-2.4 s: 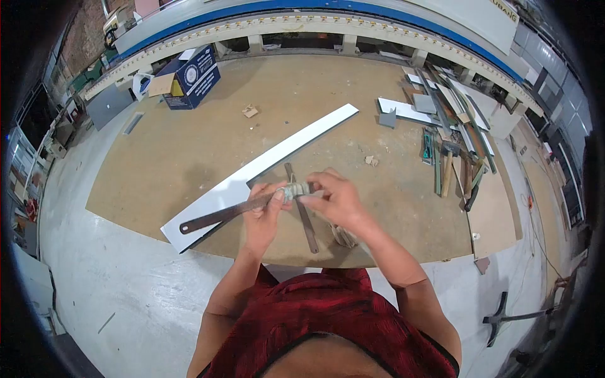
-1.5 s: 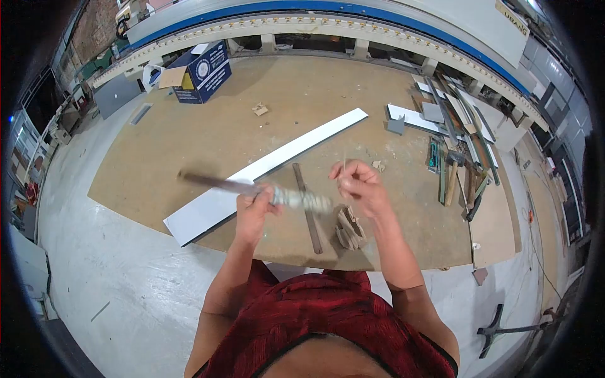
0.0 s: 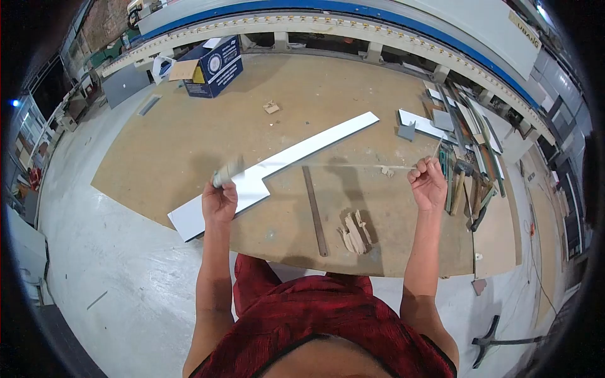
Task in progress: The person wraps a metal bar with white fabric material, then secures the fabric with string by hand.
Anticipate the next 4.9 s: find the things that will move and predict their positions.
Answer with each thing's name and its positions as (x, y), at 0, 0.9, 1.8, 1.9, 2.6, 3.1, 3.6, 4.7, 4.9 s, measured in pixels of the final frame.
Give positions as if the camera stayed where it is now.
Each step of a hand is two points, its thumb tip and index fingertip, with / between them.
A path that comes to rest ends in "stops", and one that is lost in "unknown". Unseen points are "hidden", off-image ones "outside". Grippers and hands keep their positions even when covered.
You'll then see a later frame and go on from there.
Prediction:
flat rusty metal bar: (220, 181) (189, 184) (168, 191) (176, 193) (197, 185) (199, 177) (193, 182) (227, 193) (234, 187)
off-white cloth: (227, 172) (207, 189) (195, 172) (186, 174) (238, 180) (237, 161) (233, 169) (282, 208) (286, 181)
thin beige string: (331, 165) (328, 175) (321, 175) (314, 175) (316, 199) (269, 195) (285, 185) (270, 218) (278, 216)
left hand: (210, 175)/(219, 174) (184, 183)/(191, 181) (169, 183)/(176, 181) (168, 185)/(175, 183) (199, 178)/(209, 178) (200, 170)/(208, 172) (200, 173)/(208, 174) (230, 190)/(245, 188) (235, 182)/(248, 178)
right hand: (432, 165)/(431, 162) (452, 173)/(450, 172) (463, 181)/(459, 179) (458, 179)/(454, 176) (265, 205)/(256, 195) (282, 202)/(283, 210) (321, 189)/(323, 198) (277, 201)/(265, 198) (271, 207)/(264, 209)

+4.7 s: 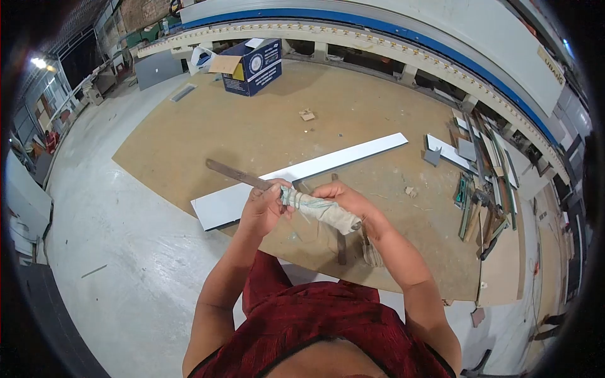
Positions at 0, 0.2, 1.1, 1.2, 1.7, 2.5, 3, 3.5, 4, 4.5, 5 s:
flat rusty metal bar: (270, 187) (276, 184) (253, 176) (254, 175) (279, 180) (276, 183) (281, 193) (288, 188) (246, 168) (260, 173) (263, 174)
off-white cloth: (321, 210) (327, 185) (286, 205) (282, 210) (300, 225) (315, 169) (323, 230) (332, 215) (287, 182) (307, 170) (295, 205)
thin beige string: (307, 217) (313, 217) (348, 210) (353, 220) (360, 240) (342, 209) (357, 224) (367, 243) (355, 214) (328, 231) (320, 226)
left hand: (275, 185)/(288, 186) (279, 179)/(291, 177) (265, 179)/(272, 183) (267, 180)/(272, 186) (293, 190)/(296, 197) (293, 177)/(294, 172) (287, 197)/(294, 194) (295, 187)/(304, 185) (243, 163)/(252, 159) (269, 167)/(274, 162) (280, 179)/(285, 181)
right hand: (315, 203)/(303, 199) (307, 208)/(300, 209) (370, 214)/(362, 215) (386, 211)/(388, 204) (326, 210)/(324, 213) (324, 223)/(315, 235) (347, 194)/(334, 198) (341, 201)/(320, 212) (365, 247)/(352, 258) (359, 204)/(354, 197) (322, 215)/(317, 217)

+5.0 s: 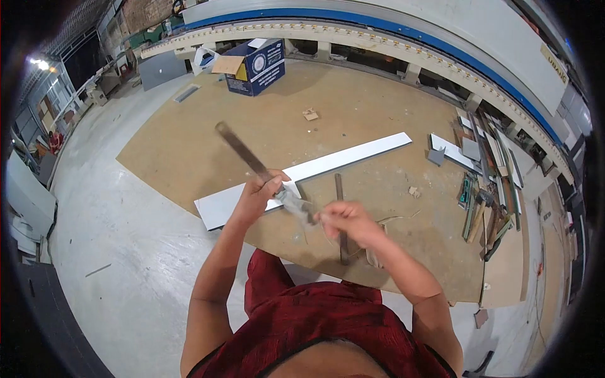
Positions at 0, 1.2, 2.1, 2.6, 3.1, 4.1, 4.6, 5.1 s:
flat rusty metal bar: (265, 175) (279, 181) (297, 205) (294, 188) (299, 189) (285, 173) (270, 176) (270, 175)
off-white cloth: (297, 205) (326, 174) (342, 247) (339, 189) (345, 188) (328, 181) (311, 175) (310, 166)
thin beige string: (321, 227) (333, 240) (341, 198) (332, 249) (323, 223) (336, 208) (345, 221) (345, 224)
left hand: (281, 179)/(286, 182) (283, 173)/(292, 170) (305, 206)/(311, 209) (293, 181)/(298, 180) (303, 181)/(307, 180) (278, 166)/(284, 169) (271, 172)/(273, 169) (260, 175)/(262, 170)
right hand: (323, 215)/(318, 217) (383, 200)/(380, 197) (354, 181)/(356, 181) (351, 213)/(347, 210) (314, 224)/(311, 216) (349, 216)/(349, 217) (357, 240)/(356, 242) (363, 209)/(363, 195)

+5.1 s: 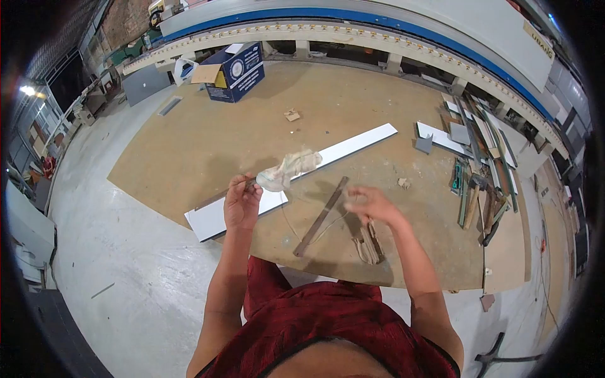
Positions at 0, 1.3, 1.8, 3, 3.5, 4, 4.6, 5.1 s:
flat rusty metal bar: (250, 182) (234, 184) (201, 192) (255, 195) (237, 190) (200, 185) (206, 184) (206, 184)
off-white cloth: (288, 170) (272, 196) (228, 176) (298, 202) (345, 182) (398, 220) (337, 240) (334, 219)
thin beige string: (324, 228) (351, 193) (394, 194) (384, 180) stops
left hand: (240, 184)/(242, 178) (232, 182)/(228, 171) (194, 182)/(194, 183) (255, 191)/(252, 177) (216, 187)/(217, 182) (192, 181)/(196, 181) (275, 202)/(282, 188) (298, 219)/(301, 213)
right hand: (347, 207)/(347, 193) (403, 187)/(401, 189) (483, 176)/(481, 183) (314, 207)/(308, 208) (379, 177)/(370, 174) (420, 209)/(416, 200) (355, 220)/(347, 211) (335, 208)/(332, 202)

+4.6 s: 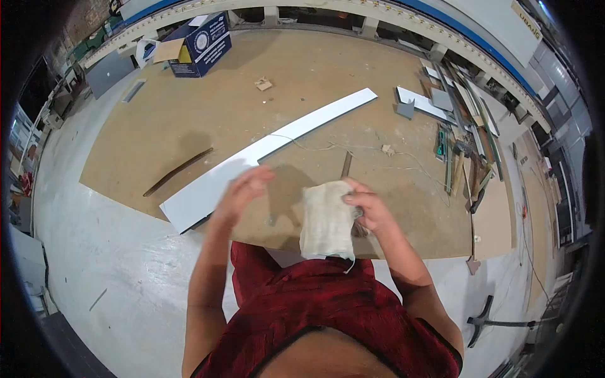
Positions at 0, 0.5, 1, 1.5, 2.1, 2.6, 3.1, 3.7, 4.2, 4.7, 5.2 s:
flat dark metal bar: (346, 167) (346, 167) (340, 198) (335, 193) (333, 192) (347, 187) (253, 201) (251, 204) stops
off-white cloth: (327, 220) (320, 195) (287, 218) (287, 218) (287, 218) (286, 223) stops
left hand: (255, 185)/(260, 167) (282, 199)/(284, 192) (250, 203)/(260, 189) (272, 232)/(257, 217) (287, 240)/(272, 219) (268, 241)/(257, 225) (252, 220)/(244, 206) (259, 208)/(254, 200) (259, 204)/(254, 199) (257, 204)/(257, 195) (257, 201)/(260, 196)
right hand: (347, 197)/(336, 187) (323, 184)/(319, 177) (328, 233)/(334, 215) (341, 234)/(348, 210) (342, 233)/(348, 215) (365, 238)/(362, 227) (294, 204)/(286, 200) (292, 194)/(288, 186) (298, 193)/(294, 184) (296, 194)/(290, 186) (295, 196)/(288, 188)

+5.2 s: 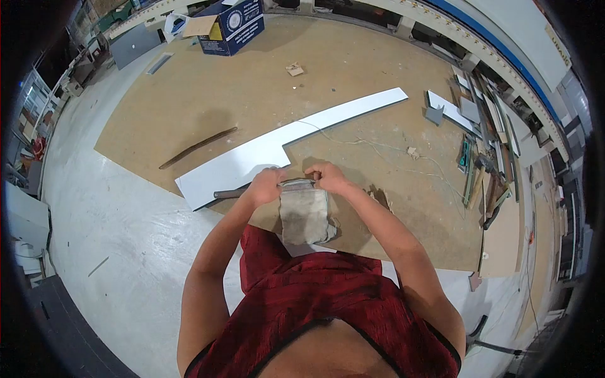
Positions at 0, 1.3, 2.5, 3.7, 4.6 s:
flat dark metal bar: (267, 189) (265, 192) (268, 199) (265, 206) (265, 205)
off-white cloth: (306, 213) (307, 218) stops
left hand: (278, 186)/(281, 182) (281, 190)/(278, 188) (282, 198)/(289, 192) (288, 204)/(288, 196) (294, 209)/(292, 199)
right hand: (317, 187)/(310, 177) (315, 185)/(309, 180) (316, 199)/(311, 194) (313, 200)/(309, 192) (313, 208)/(311, 196)

